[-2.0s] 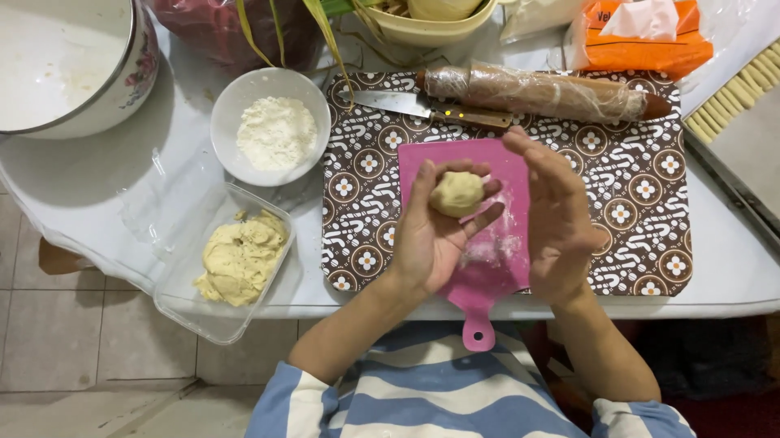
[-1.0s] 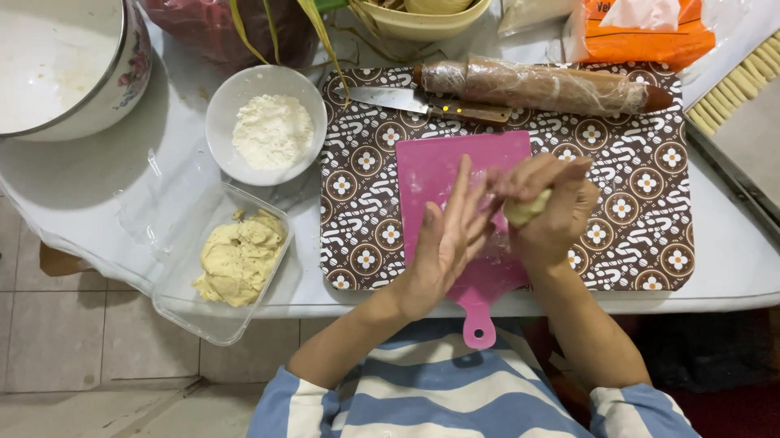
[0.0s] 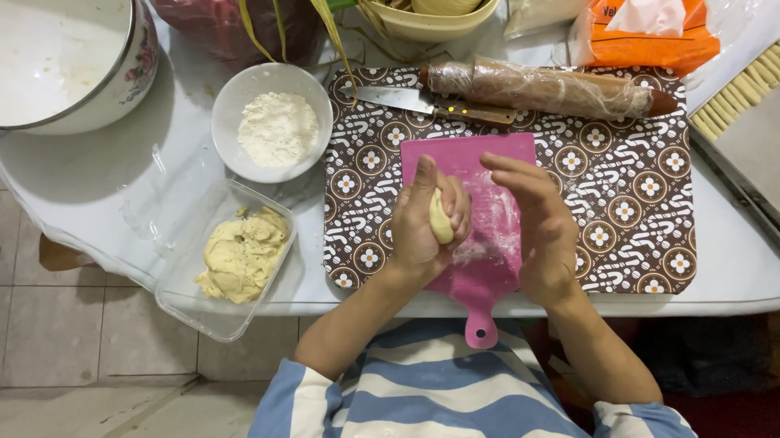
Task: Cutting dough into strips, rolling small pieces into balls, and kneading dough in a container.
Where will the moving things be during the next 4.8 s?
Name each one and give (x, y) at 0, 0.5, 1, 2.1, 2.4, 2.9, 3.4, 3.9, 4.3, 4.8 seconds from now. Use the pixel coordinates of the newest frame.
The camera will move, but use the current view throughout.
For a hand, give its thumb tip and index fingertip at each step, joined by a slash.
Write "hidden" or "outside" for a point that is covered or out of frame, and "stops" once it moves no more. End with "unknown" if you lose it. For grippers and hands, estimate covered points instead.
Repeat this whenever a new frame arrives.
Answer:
small pale yellow dough ball: (441, 217) (512, 222) (499, 221) (547, 219) (496, 223) (439, 229) (503, 215) (526, 233) (453, 217) (484, 209)
left hand: (420, 161)/(448, 215) (437, 199)/(491, 155) (465, 200)/(489, 159) (442, 195)/(489, 161) (453, 192)/(487, 159) (402, 168)/(443, 221) (418, 184)/(483, 141) (466, 212)/(500, 174) (427, 166)/(460, 203) (401, 174)/(486, 158)
right hand: (567, 225)/(494, 175) (583, 216)/(487, 203) (595, 220)/(497, 179) (626, 196)/(529, 216) (572, 248)/(474, 196) (582, 252)/(491, 184) (552, 221)/(481, 181) (563, 218)/(515, 220) (573, 268)/(512, 204) (483, 244)/(459, 178)

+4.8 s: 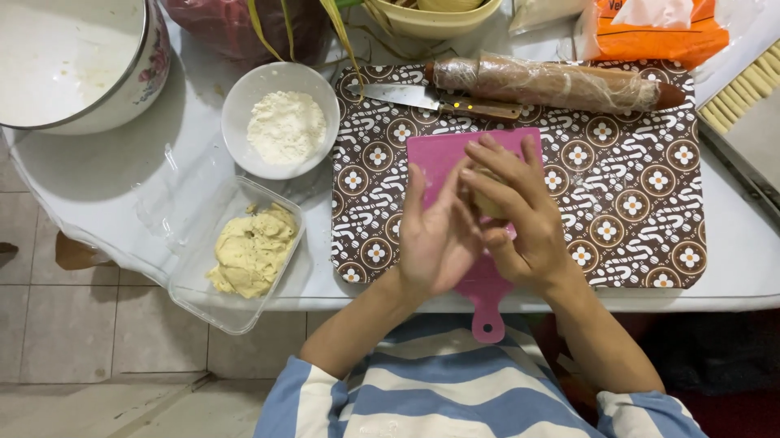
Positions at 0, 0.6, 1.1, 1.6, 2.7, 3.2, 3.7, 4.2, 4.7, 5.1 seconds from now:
small pale yellow dough ball: (490, 201) (501, 191) (488, 225) (492, 237) (475, 210) (483, 216) (502, 233) (490, 245) (496, 268) (515, 258)
left hand: (407, 167)/(492, 150) (466, 198)/(477, 143) (479, 198)/(504, 189) (476, 229)/(489, 182) (410, 181)/(462, 123) (427, 192)/(480, 131) (468, 229)/(498, 161) (454, 204)/(504, 156) (466, 229)/(522, 193) (473, 249)/(504, 201)
right hand: (488, 234)/(464, 170) (591, 177)/(499, 163) (534, 225)/(478, 168) (536, 227)/(483, 130) (549, 232)/(505, 134) (575, 221)/(513, 131) (569, 236)/(523, 140) (511, 273)/(500, 186) (548, 318)/(502, 204) (603, 284)/(546, 149)

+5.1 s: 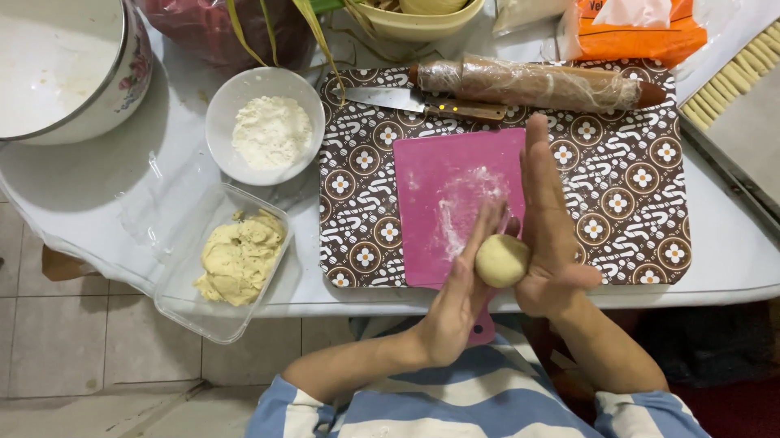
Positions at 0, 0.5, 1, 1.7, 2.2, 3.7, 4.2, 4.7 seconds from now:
small pale yellow dough ball: (501, 260) (493, 260) (493, 254) hidden hidden (480, 200) (475, 200) (457, 200)
left hand: (460, 253)/(491, 202) (443, 242)/(504, 218) (441, 248)/(486, 197) (410, 205)/(474, 172) (420, 188)/(463, 152) (461, 172)/(457, 127) (466, 207)/(467, 170) (456, 219)/(462, 173)
right hand: (586, 286)/(527, 151) (549, 287)/(494, 171) (548, 275)/(504, 156) (498, 286)/(439, 198) (453, 283)/(422, 200) (462, 223)/(457, 174) (468, 225)/(473, 179) (458, 225)/(461, 182)

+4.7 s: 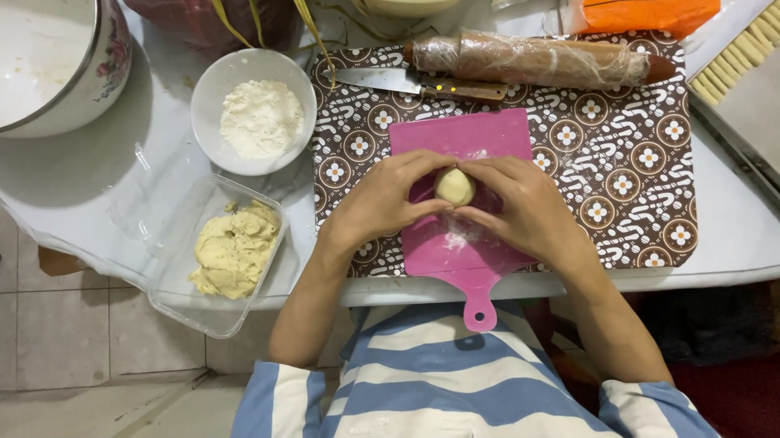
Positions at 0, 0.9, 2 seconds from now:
left hand: (454, 208)/(460, 159) (453, 204)/(470, 156) (467, 221)/(488, 172)
right hand: (456, 213)/(459, 169) (476, 206)/(465, 166) (505, 175)/(510, 115)

